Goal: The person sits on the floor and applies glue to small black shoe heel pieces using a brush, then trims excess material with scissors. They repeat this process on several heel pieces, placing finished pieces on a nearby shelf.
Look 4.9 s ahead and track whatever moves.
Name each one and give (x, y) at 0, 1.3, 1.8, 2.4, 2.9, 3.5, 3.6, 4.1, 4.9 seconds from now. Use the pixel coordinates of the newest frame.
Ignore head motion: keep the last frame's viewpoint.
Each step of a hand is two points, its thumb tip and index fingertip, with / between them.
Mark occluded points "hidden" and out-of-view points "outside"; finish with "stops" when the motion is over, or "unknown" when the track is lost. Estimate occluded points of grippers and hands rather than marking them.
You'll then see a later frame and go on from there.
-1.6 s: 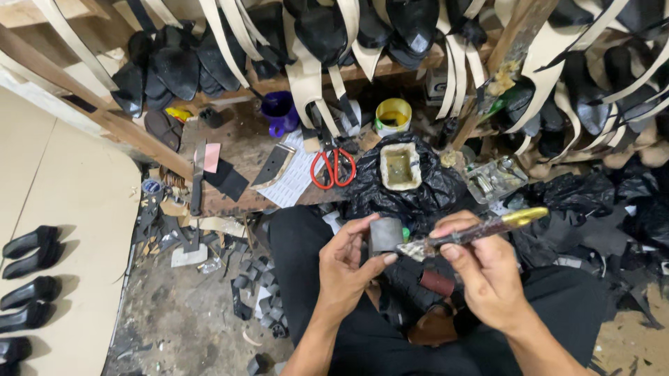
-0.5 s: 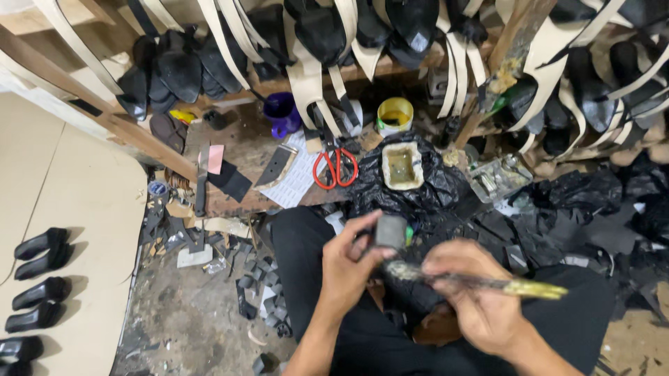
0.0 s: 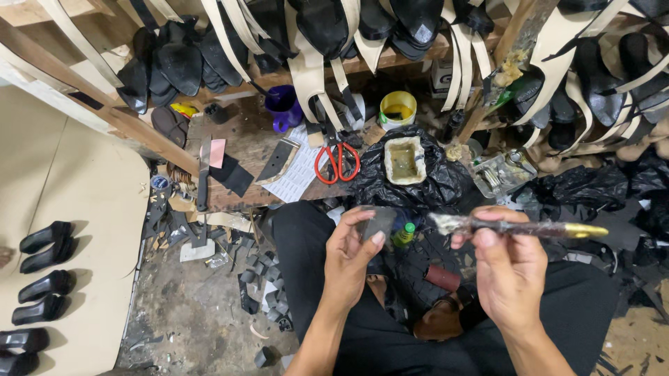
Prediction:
glue brush with yellow-tipped handle: (517, 228) (466, 246) (475, 258) (458, 246) (495, 240) (474, 251) (469, 249) (467, 270) (475, 258)
small black heel piece: (378, 222) (389, 233) (386, 243) (399, 234) (384, 221) (395, 223) stops
left hand: (384, 237)/(374, 212) (389, 257)/(380, 213) (379, 260)/(377, 219) (396, 253)/(390, 211) (368, 221)/(373, 214) (380, 224)/(389, 199) (388, 229)/(393, 201) (382, 230)/(385, 201) (374, 232)/(386, 201)
right hand: (480, 236)/(480, 221) (446, 246)/(436, 235) (448, 257)/(439, 246) (448, 255)/(439, 244) (461, 247)/(456, 232) (443, 239)/(446, 221) (440, 237)/(443, 217) (443, 253)/(437, 238) (452, 245)/(441, 227)

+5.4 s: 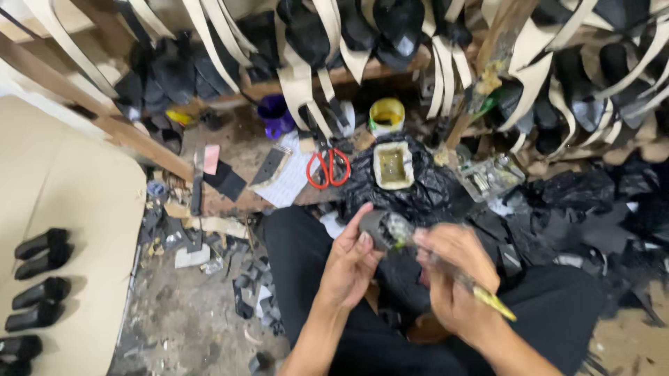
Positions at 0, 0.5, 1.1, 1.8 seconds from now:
glue brush with yellow-tipped handle: (452, 270) (429, 299) (456, 254) (433, 271)
left hand: (372, 237)/(373, 204) (359, 238)/(365, 204) (366, 239)/(375, 205) (361, 224)/(374, 191)
right hand: (417, 250)/(416, 237) (401, 277)/(398, 260) (429, 239)/(429, 227) (423, 265)/(416, 245)

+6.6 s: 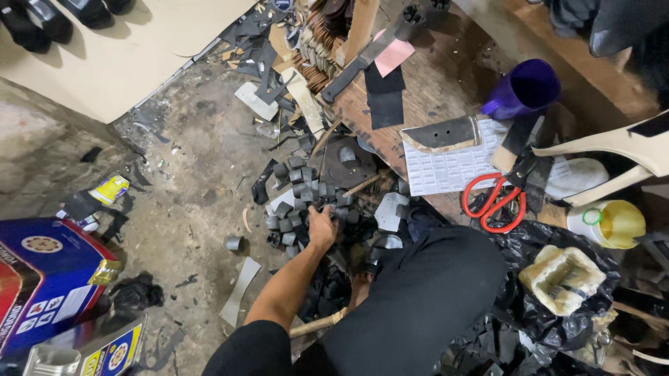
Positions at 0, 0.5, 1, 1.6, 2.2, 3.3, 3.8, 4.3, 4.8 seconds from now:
glue brush with yellow-tipped handle: hidden hidden hidden outside (613, 317) (592, 301) (626, 329) outside outside
small black heel piece: (321, 207) (331, 197) (492, 215) (592, 288) (519, 257) (526, 251) (526, 247) (505, 288) outside
left hand: (341, 216)/(334, 199) (338, 205)/(333, 182) (479, 242)/(487, 191) (577, 304)/(591, 271) (516, 255)/(511, 252) (523, 247)/(519, 247) (524, 244)/(521, 238) (493, 275)/(503, 269) outside/(547, 341)

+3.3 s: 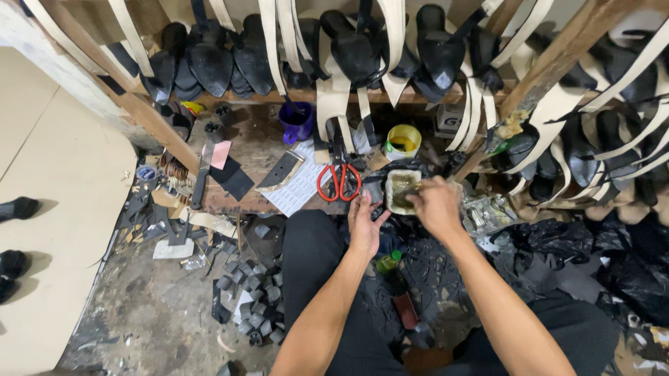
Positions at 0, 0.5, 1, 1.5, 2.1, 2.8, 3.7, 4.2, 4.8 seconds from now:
glue brush with yellow-tipped handle: (420, 189) (429, 188) (514, 203) (481, 254) (472, 269) (517, 272) (514, 263) (496, 270) (501, 257)
small black heel piece: (371, 193) (370, 192) (362, 223) (392, 252) (391, 248) (400, 258) (405, 266) stops
left hand: (365, 193)/(369, 195) (364, 191)/(365, 189) (346, 221)/(353, 214) (385, 263)/(381, 228) (388, 264)/(383, 228) (394, 274)/(392, 232) (405, 286)/(399, 242) (400, 288)/(407, 248) (397, 286)/(400, 246)
right hand: (409, 198)/(413, 192) (423, 198)/(426, 192) (489, 205)/(483, 197) (449, 254)/(450, 241) (446, 274)/(441, 263) (472, 278)/(469, 267) (474, 264)/(472, 253) (459, 272)/(457, 259) (462, 268)/(460, 255)

